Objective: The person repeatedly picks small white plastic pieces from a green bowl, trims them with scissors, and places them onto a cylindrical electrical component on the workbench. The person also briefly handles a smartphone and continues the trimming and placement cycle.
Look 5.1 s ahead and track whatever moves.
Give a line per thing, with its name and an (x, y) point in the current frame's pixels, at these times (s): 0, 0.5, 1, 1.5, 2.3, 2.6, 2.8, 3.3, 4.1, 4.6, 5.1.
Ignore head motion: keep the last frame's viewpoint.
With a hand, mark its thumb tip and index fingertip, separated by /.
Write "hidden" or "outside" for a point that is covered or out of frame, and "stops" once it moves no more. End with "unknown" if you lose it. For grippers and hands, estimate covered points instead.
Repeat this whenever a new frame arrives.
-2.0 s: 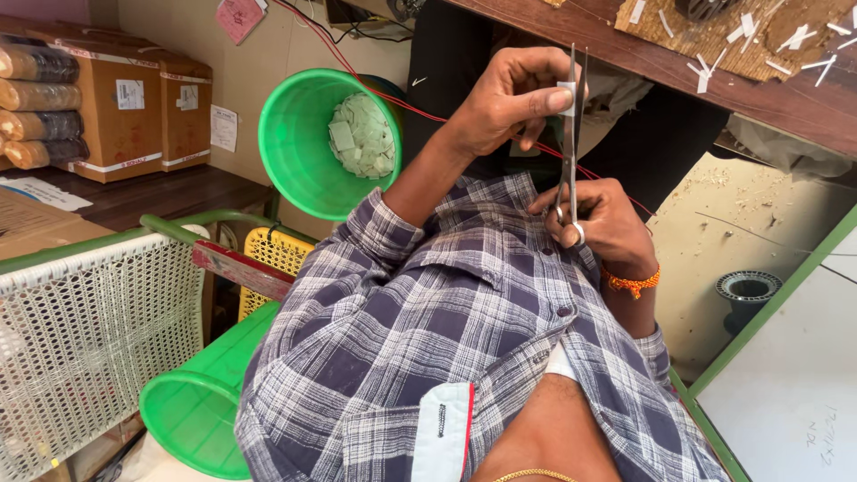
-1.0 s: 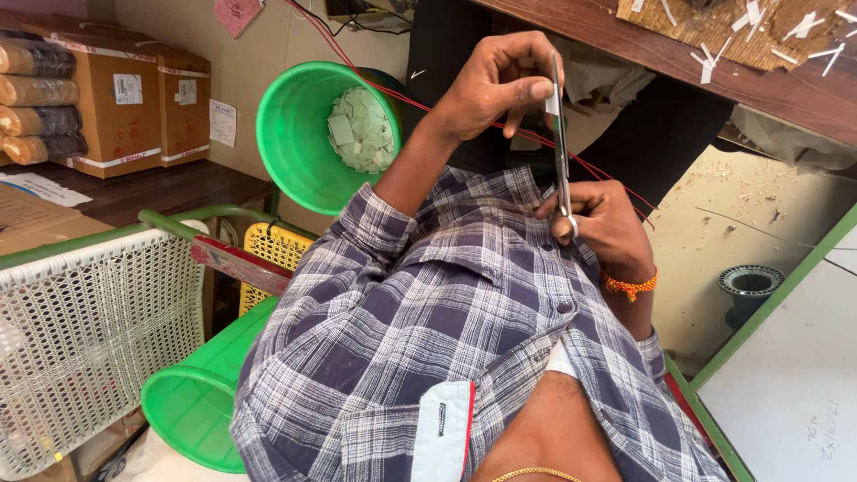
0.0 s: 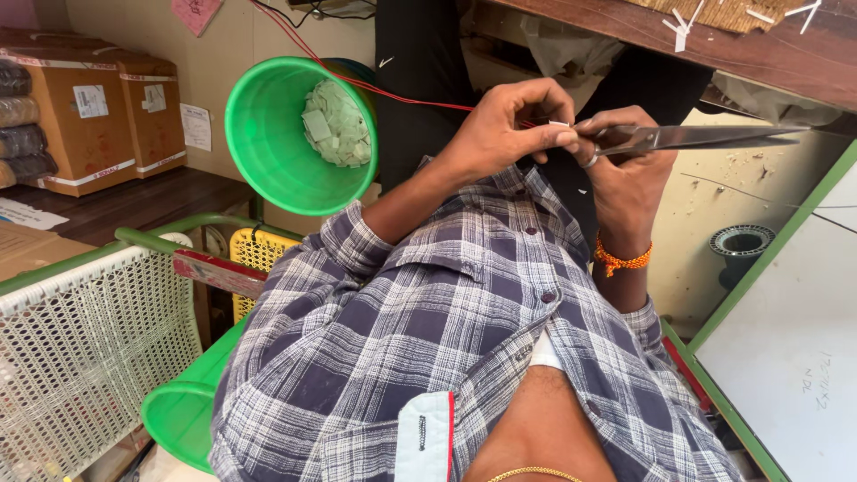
steel scissors: (663, 138) (656, 110) (563, 111) (547, 124) (535, 117) (528, 123) (522, 128) (515, 132) outside outside outside
small white plastic piece: (558, 126) (557, 127) (546, 74) (542, 82) (524, 69) (515, 77) (511, 80) (503, 85) (536, 68) (521, 27) (584, 67)
left hand: (571, 132)/(569, 124) (559, 129)/(568, 125) (541, 70)/(545, 55) (535, 74)/(552, 68) (516, 61)/(531, 57) (507, 72)/(513, 74) (504, 70)/(507, 73) (495, 76)/(500, 75) (537, 55)/(537, 42) (520, 32)/outside (584, 75)/(593, 39)
right hand: (564, 136)/(590, 126) (557, 130)/(588, 113) (537, 185)/(516, 144) (551, 218)/(507, 171) (546, 204)/(515, 174) (531, 209)/(517, 182) (527, 209)/(515, 181) (527, 211)/(518, 183) (817, 96)/outside (715, 25)/outside (592, 67)/(589, 59)

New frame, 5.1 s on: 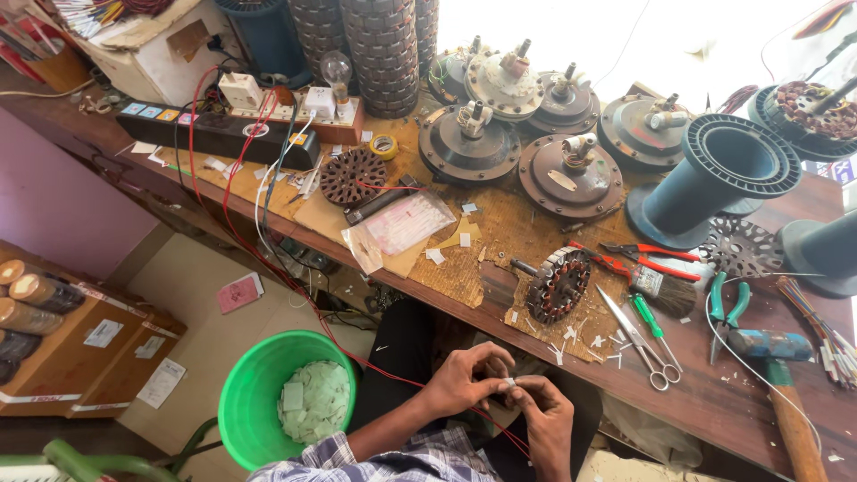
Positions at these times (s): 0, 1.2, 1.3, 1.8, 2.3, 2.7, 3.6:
small white plastic piece: (508, 384) (505, 381) (506, 388) (511, 395) (546, 402) (555, 319) (558, 286)
left hand: (506, 385)/(509, 365) (500, 389)/(504, 376) (502, 399)/(509, 380) (511, 399)/(500, 396) (518, 379)/(515, 379) (554, 320)/(538, 285) (560, 310)/(551, 266)
right hand: (514, 388)/(512, 383) (508, 384)/(508, 382) (510, 385)/(511, 386) (514, 404)/(518, 392) (556, 402)/(558, 407) (559, 325)/(562, 323) (559, 289)/(566, 282)

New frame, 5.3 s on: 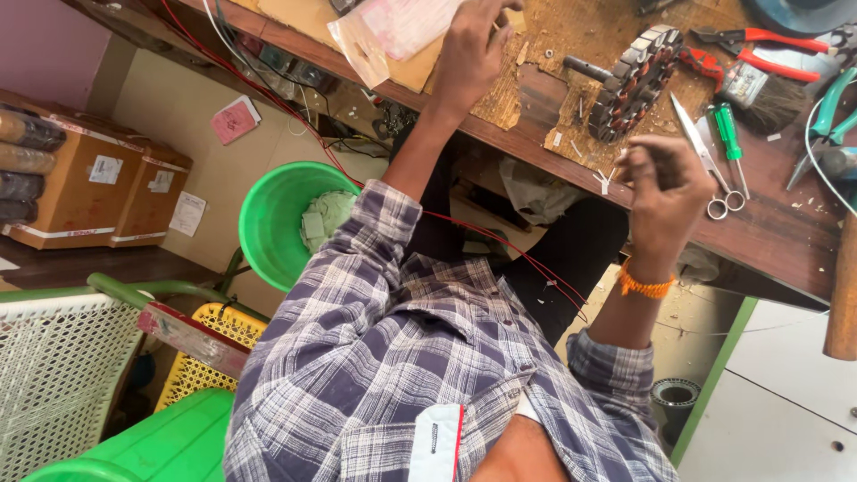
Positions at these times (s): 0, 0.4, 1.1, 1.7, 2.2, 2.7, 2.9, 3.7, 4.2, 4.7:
steel scissors: (706, 158) (706, 158) (706, 158) (718, 172) (701, 238) (555, 242) (554, 237) (543, 230) (527, 239) (520, 242)
small white plastic piece: hidden (536, 179) (556, 198) (536, 239) (553, 207) (544, 220) (542, 214) (528, 207) (511, 215) (505, 219)
left hand: (533, 14)/outside (539, 174)/(565, 152) (558, 201)/(562, 185) (537, 241)/(552, 224) (551, 205)/(551, 192) (545, 217)/(560, 200) (542, 210)/(554, 210) (529, 204)/(540, 203) (513, 203)/(519, 208) (505, 204)/(512, 208)
right hand: (634, 145)/(630, 141) (552, 176)/(551, 165) (561, 201)/(565, 200) (723, 219)/(741, 205) (623, 285)/(639, 250) (523, 321)/(492, 282) (526, 318)/(493, 281) (518, 310)/(494, 281) (501, 317)/(490, 296) (499, 318)/(491, 298)

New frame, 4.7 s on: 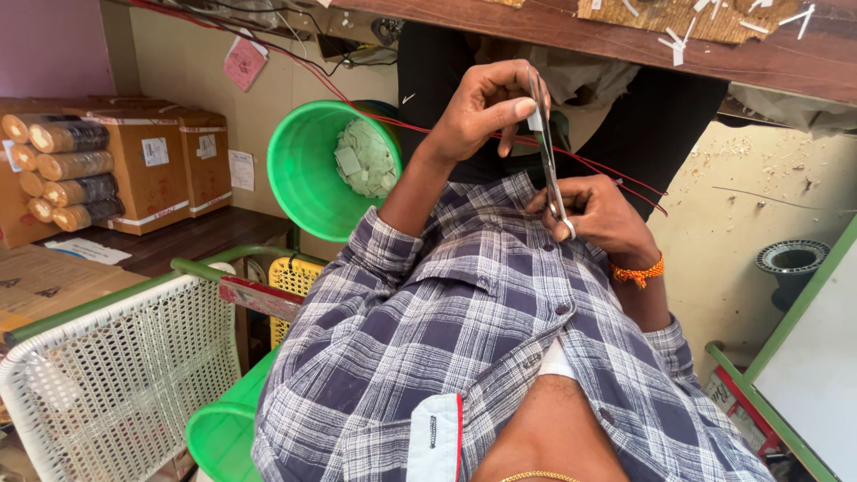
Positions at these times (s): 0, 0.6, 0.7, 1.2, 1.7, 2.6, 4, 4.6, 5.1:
steel scissors: (549, 154) (589, 154) (651, 127) (646, 115) (688, 117) (684, 70) (553, 150) (552, 153) outside
small white plastic piece: (534, 118) (541, 113) (545, 112) (570, 122) (593, 131) (574, 85) (539, 105) (534, 115) (533, 91)
left hand: (528, 102)/(539, 104) (537, 99)/(549, 97) (547, 108)/(566, 100) (560, 153)/(610, 110) (586, 129)/(589, 122) (578, 82)/(581, 66) (535, 101)/(549, 96) (530, 105)/(536, 97) (530, 93)/(536, 72)
right hand: (545, 235)/(535, 211) (574, 219)/(561, 199) (614, 192)/(584, 157) (572, 154)/(586, 136) (594, 142)/(605, 126) (583, 123)/(591, 104) (550, 232)/(544, 207) (558, 231)/(557, 217) (779, 148)/(828, 88)

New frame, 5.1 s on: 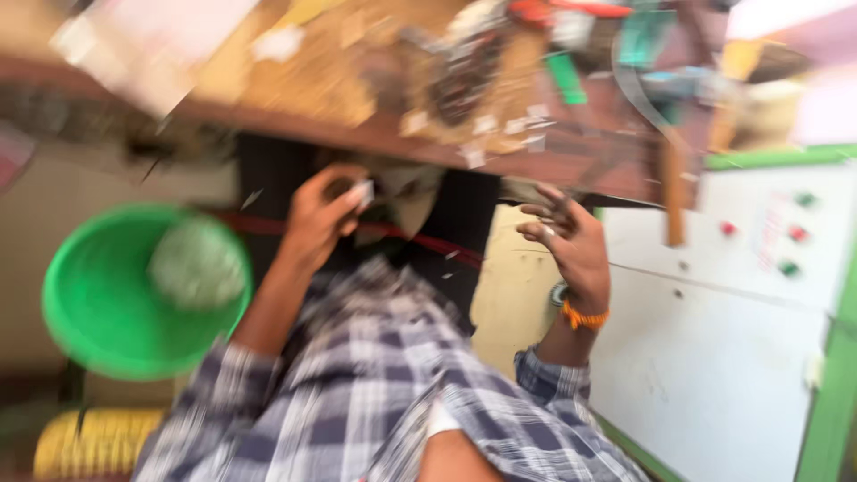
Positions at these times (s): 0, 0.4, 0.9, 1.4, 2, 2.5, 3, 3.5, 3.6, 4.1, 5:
steel scissors: (589, 174) (559, 108) stops
small white plastic piece: (363, 193) (363, 186) (426, 197) (415, 204) (412, 185) (399, 191) (406, 186) (427, 202) (434, 201) (448, 217) (463, 115)
left hand: (360, 194)/(362, 178) (360, 191)/(363, 181) (419, 198)/(421, 178) (414, 207)/(411, 198) (406, 184)/(402, 180) (396, 189)/(392, 185) (406, 184)/(402, 179) (432, 217)/(416, 208) (435, 211)/(414, 208) (437, 216)/(431, 217) (446, 84)/(446, 34)
right hand: (528, 223)/(541, 187) (573, 152)/(564, 135) (429, 207)/(429, 185) (419, 208)/(417, 204) (419, 183)/(422, 173) (407, 185)/(411, 177) (413, 183)/(416, 173) (433, 200)/(437, 197) (435, 201)/(439, 197) (448, 215)/(458, 218) (463, 52)/(477, 48)

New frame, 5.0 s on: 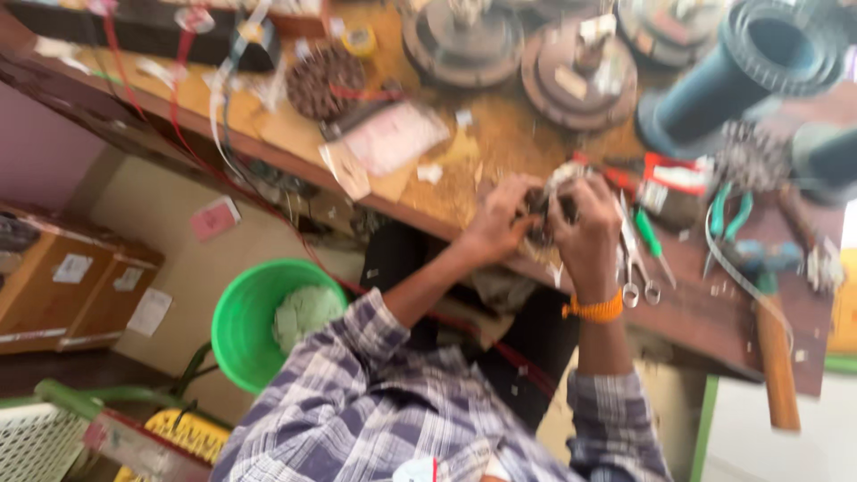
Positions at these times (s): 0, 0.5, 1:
small white plastic piece: (546, 241) (562, 190) (553, 194)

